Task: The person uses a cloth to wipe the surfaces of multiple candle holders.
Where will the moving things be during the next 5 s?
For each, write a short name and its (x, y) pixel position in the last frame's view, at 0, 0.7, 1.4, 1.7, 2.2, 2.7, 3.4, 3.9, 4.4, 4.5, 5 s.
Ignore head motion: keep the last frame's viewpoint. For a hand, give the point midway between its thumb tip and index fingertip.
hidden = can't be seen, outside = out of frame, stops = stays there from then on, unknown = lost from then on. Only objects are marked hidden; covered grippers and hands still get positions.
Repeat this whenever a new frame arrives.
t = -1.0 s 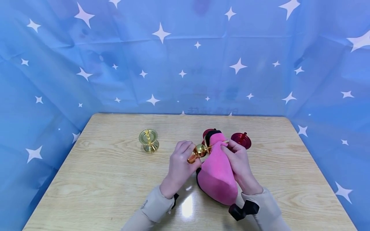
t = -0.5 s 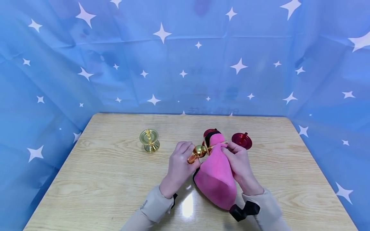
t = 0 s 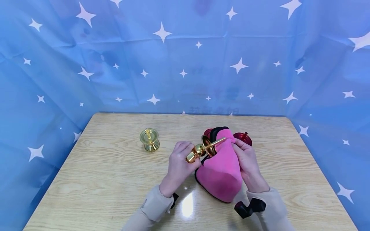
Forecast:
pink cloth with black trim: (221, 168) (228, 162) (218, 166) (220, 172) (227, 160) (226, 164) (229, 157) (228, 162) (223, 179) (224, 177) (217, 151)
gold candle holder: (202, 150) (202, 150) (199, 146) (199, 146) (204, 156) (202, 151) (205, 162) (204, 159) (204, 156) (205, 158) (209, 172)
left hand: (200, 152) (204, 156) (201, 151) (200, 151) (207, 161) (204, 156) (210, 167) (208, 164) (207, 160) (207, 162) (209, 179)
right hand: (233, 142) (241, 138) (226, 151) (227, 158) (236, 153) (236, 157) (239, 152) (239, 156) (232, 164) (234, 164) (230, 152)

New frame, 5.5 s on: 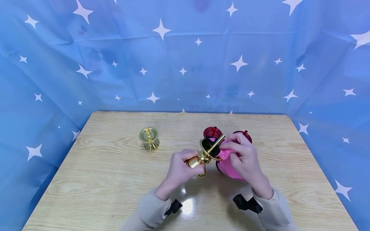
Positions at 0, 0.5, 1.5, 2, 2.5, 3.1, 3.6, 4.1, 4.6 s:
pink cloth with black trim: (226, 162) (224, 165) (211, 176) (211, 176) (210, 179) (213, 176) (214, 175) (214, 174) (211, 174)
gold candle holder: (204, 156) (204, 156) (202, 146) (204, 144) (207, 145) (214, 140) (215, 139) (215, 138) (205, 134)
left hand: (208, 163) (208, 161) (207, 151) (208, 149) (208, 154) (209, 151) (210, 148) (209, 147) (202, 145)
right hand: (232, 150) (233, 149) (216, 154) (218, 157) (218, 156) (222, 153) (223, 152) (223, 151) (219, 156)

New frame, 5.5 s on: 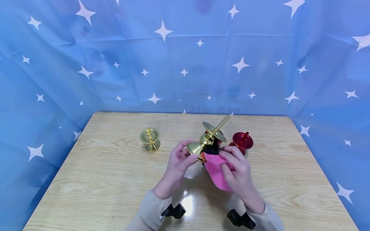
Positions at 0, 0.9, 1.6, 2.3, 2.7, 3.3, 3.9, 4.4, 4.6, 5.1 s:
pink cloth with black trim: (216, 167) (215, 170) (217, 172) (210, 174) (213, 172) (210, 173) (207, 186) (207, 190) stops
gold candle holder: (206, 139) (203, 136) (202, 138) (201, 134) (201, 136) (201, 134) (198, 132) (200, 136) (199, 136) (197, 141)
left hand: (202, 150) (200, 148) (197, 149) (197, 146) (196, 148) (197, 146) (196, 145) (198, 146) stops
right hand: (226, 157) (228, 155) (228, 148) (217, 158) (218, 154) (216, 155) (211, 156) (210, 158) stops

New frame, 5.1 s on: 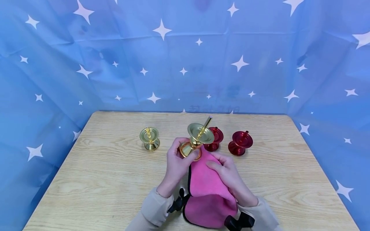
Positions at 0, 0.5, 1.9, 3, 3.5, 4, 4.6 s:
pink cloth with black trim: (208, 191) (209, 190) (230, 177) stops
gold candle holder: (197, 140) (191, 142) (184, 132) (183, 134) (183, 138) stops
left hand: (199, 147) (199, 145) (189, 136) (189, 138) (189, 141) (184, 146) (169, 150)
right hand: (209, 158) (212, 157) (239, 151) stops

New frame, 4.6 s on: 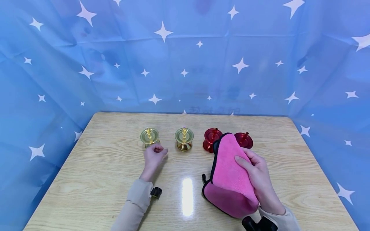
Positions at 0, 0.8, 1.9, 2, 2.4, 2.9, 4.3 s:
pink cloth with black trim: (230, 177) (230, 177) (229, 178) (229, 177) (225, 177) (220, 173) (218, 170)
gold candle holder: (150, 138) (150, 139) (149, 135) (150, 135) (158, 134) (177, 142) (200, 151)
left hand: (169, 151) (154, 144) (156, 140) (156, 140) (164, 140) (180, 150) (198, 153)

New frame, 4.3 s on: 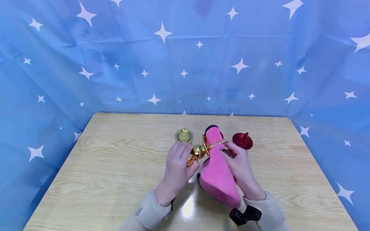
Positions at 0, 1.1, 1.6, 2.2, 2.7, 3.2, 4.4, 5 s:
pink cloth with black trim: (218, 171) (212, 170) (217, 175) (219, 173) (218, 175) (218, 174) (229, 167) (231, 163)
gold candle holder: (200, 151) (196, 148) (199, 150) (201, 149) (203, 152) (202, 152) (204, 151) (205, 157)
left hand: (198, 153) (196, 152) (198, 152) (201, 151) (202, 154) (202, 155) (203, 156) (206, 162)
right hand: (222, 149) (220, 152) (230, 148) (225, 148) (225, 148) (228, 148) (242, 140) (239, 142)

